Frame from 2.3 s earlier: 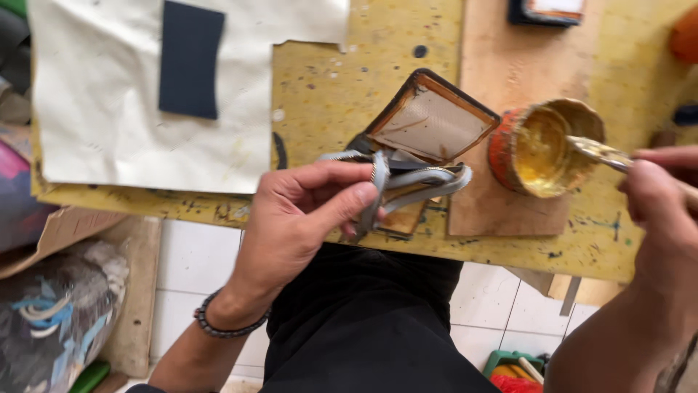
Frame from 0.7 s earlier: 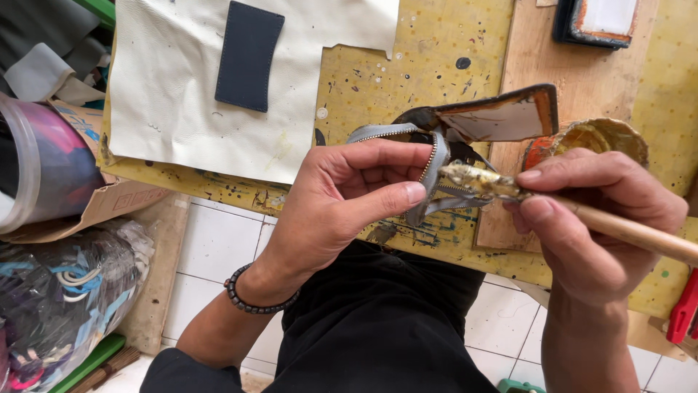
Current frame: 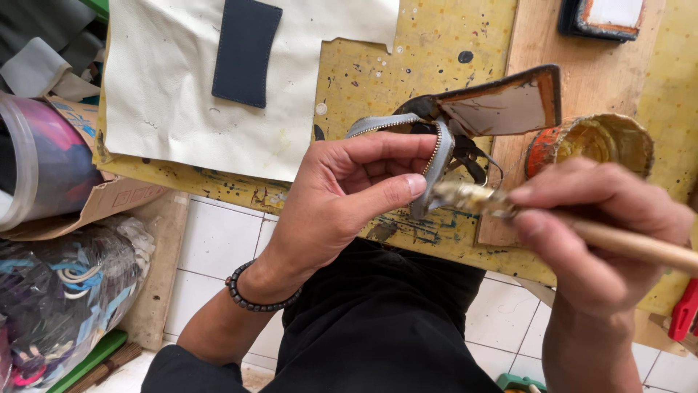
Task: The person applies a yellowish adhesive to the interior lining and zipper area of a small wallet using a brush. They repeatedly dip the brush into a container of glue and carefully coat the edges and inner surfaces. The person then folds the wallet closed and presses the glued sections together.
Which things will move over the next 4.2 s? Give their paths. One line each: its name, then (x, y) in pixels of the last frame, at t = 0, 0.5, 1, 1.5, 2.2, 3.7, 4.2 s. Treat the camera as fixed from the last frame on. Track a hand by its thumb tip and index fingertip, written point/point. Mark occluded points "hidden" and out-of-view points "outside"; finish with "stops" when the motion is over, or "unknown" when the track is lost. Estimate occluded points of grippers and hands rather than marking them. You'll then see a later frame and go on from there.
small zippered wallet: (458, 131) (482, 115) (480, 95) (467, 98) (459, 95) (507, 107) (504, 101)
wooden-handled glue brush: (573, 227) outside (697, 216) (652, 263) (626, 245) outside outside
left hand: (423, 186)/(434, 142) (445, 177)/(462, 105) (476, 193)/(488, 143) (481, 186)/(499, 147) (479, 180)/(496, 141) (434, 170)/(450, 116) (486, 190)/(498, 145)
right hand: (523, 212)/(531, 193) (657, 184)/(664, 184) (665, 190)/(671, 180) (620, 245)/(633, 223) (582, 222)/(594, 205) (658, 191)/(658, 188) outside

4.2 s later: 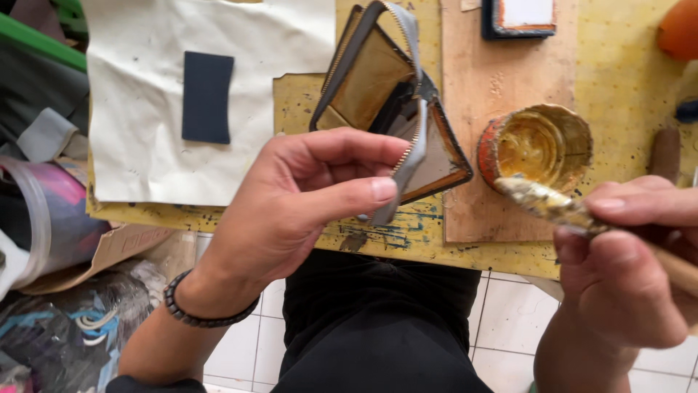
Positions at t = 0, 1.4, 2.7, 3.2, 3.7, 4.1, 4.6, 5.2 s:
small zippered wallet: (395, 115) (383, 107) (409, 104) (416, 96) (378, 98) (379, 96) (385, 96) (416, 90)
wooden-handled glue brush: (622, 237) (547, 241) (657, 205) (675, 201) (561, 210) (551, 230) (553, 221) (653, 194)
left hand: (391, 192)/(404, 152) (391, 175)/(409, 139) (376, 167)/(381, 86) (385, 161)/(399, 124) (383, 155)/(408, 128) (388, 159)/(408, 127) (387, 156)/(411, 124) (362, 174)/(368, 143)
right hand: (613, 219)/(612, 191) (506, 226)/(519, 209) (597, 158)/(600, 154) (692, 207)/(672, 176) (544, 212)/(544, 180) (510, 218)/(527, 195) (519, 214)/(528, 185) (604, 162)/(611, 158)

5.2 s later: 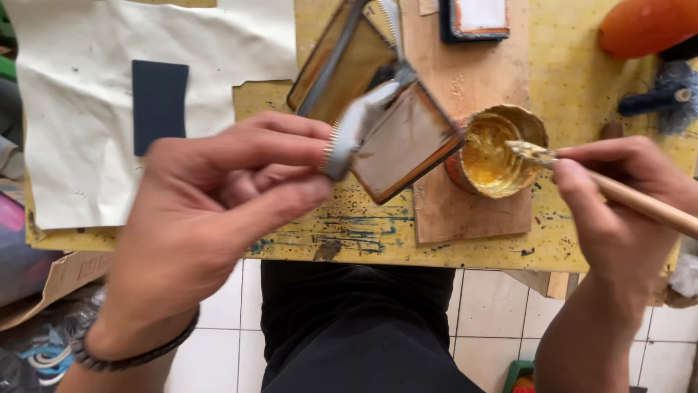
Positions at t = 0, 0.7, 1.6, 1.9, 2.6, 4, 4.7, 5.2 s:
small zippered wallet: (376, 100) (370, 153) (364, 150) (358, 148) (355, 149) (375, 154) (347, 163) (343, 162)
wooden-handled glue brush: (605, 187) (599, 193) (576, 214) (558, 213) (541, 227) (610, 199) (524, 183) (515, 174)
left hand: (328, 188)/(331, 157) (344, 184)/(357, 138) (399, 177)/(419, 155) (400, 179)/(417, 156) (399, 172)/(416, 146) (375, 167)/(383, 108) (370, 142)/(386, 127) (373, 143)/(387, 132)
right hand: (560, 158)/(566, 154) (545, 171)/(546, 161) (545, 205)/(545, 182) (512, 203)/(513, 176) (493, 216)/(495, 194) (550, 162)/(552, 158) (496, 176)/(495, 153) (487, 161)/(490, 142)

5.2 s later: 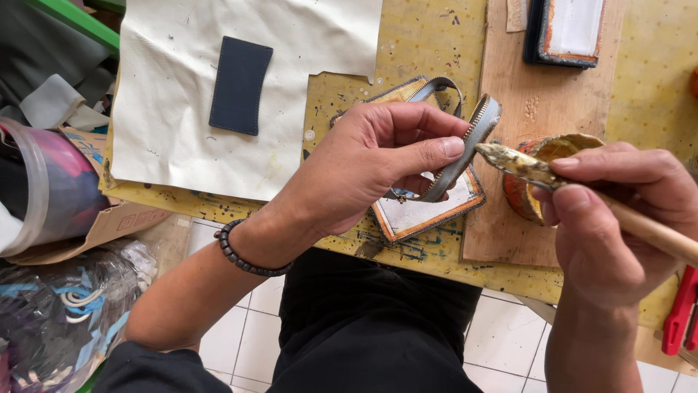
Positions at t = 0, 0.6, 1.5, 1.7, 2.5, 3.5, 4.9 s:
small zippered wallet: (423, 164) (420, 163) (459, 157) (460, 166) (445, 178) (428, 176) (444, 178)
wooden-handled glue brush: (600, 205) (582, 228) (692, 240) outside (631, 229) (583, 227) (673, 228)
left hand: (460, 150)/(473, 141) (463, 145)/(476, 137) (454, 156)/(460, 145) (455, 150)/(460, 142) (460, 153)/(468, 151) (458, 151)/(466, 147) (452, 132)/(452, 141)
right hand: (572, 188)/(576, 169) (540, 212)/(546, 193) (628, 205)/(629, 195) (670, 226)/(659, 210) (601, 222)/(591, 190) (528, 210)/(532, 191) (659, 221)/(644, 209)

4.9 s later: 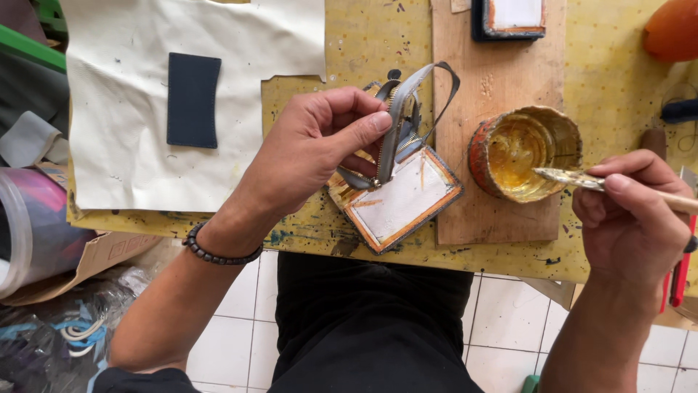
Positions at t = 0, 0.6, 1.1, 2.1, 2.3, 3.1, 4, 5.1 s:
wooden-handled glue brush: (627, 189) (643, 205) (532, 190) (593, 186) (615, 185) (649, 207) (542, 182) (548, 160)
left hand: (390, 122)/(393, 131) (398, 132)/(402, 138) (399, 132)/(404, 140) (399, 178)/(409, 134) (398, 175)/(402, 167) (393, 132)/(401, 124) (421, 119)/(425, 117) (422, 117)/(423, 133)
right hand: (613, 184)/(598, 174) (609, 193)/(598, 169) (471, 174)/(472, 159) (575, 183)/(569, 163) (585, 170)/(589, 160) (649, 208)/(633, 193) (481, 160)/(482, 148) (496, 138)/(503, 129)

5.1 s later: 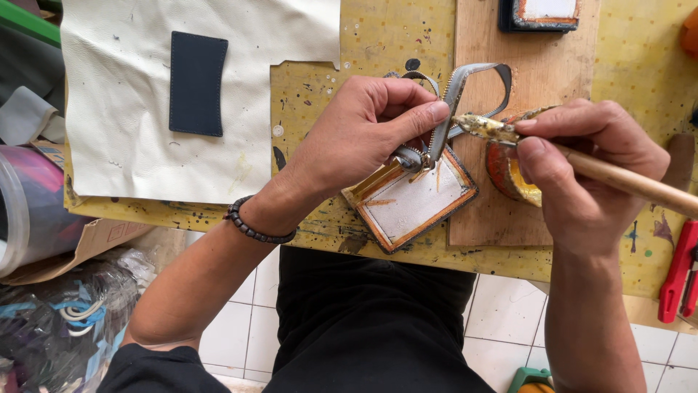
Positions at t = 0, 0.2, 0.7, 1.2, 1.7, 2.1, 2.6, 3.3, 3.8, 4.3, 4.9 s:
small zippered wallet: (407, 170) (406, 170) (410, 164) (414, 168) (408, 170) (406, 169) (405, 168) (403, 168) (398, 169) (402, 170) (367, 155)
wooden-handled glue brush: (583, 165) (572, 190) (650, 184) (646, 190) outside (632, 187) (569, 174) (548, 191) (577, 209) (564, 208) (564, 208)
left hand: (448, 111)/(447, 128) (448, 109)/(446, 126) (412, 196)/(446, 150) (415, 152)/(419, 134) (427, 145)/(439, 120) (424, 145)/(430, 116) (419, 138)/(434, 112) (419, 143)/(432, 117) (364, 238)/(383, 229) (363, 134)/(360, 98) (324, 136)/(313, 116)
right hand: (527, 138)/(534, 128) (509, 167)/(516, 156) (616, 163)/(620, 157) (588, 160)/(583, 159) outside (607, 176)/(599, 157) (495, 145)/(498, 137) (484, 169)/(485, 157) (512, 253)/(565, 151) unknown

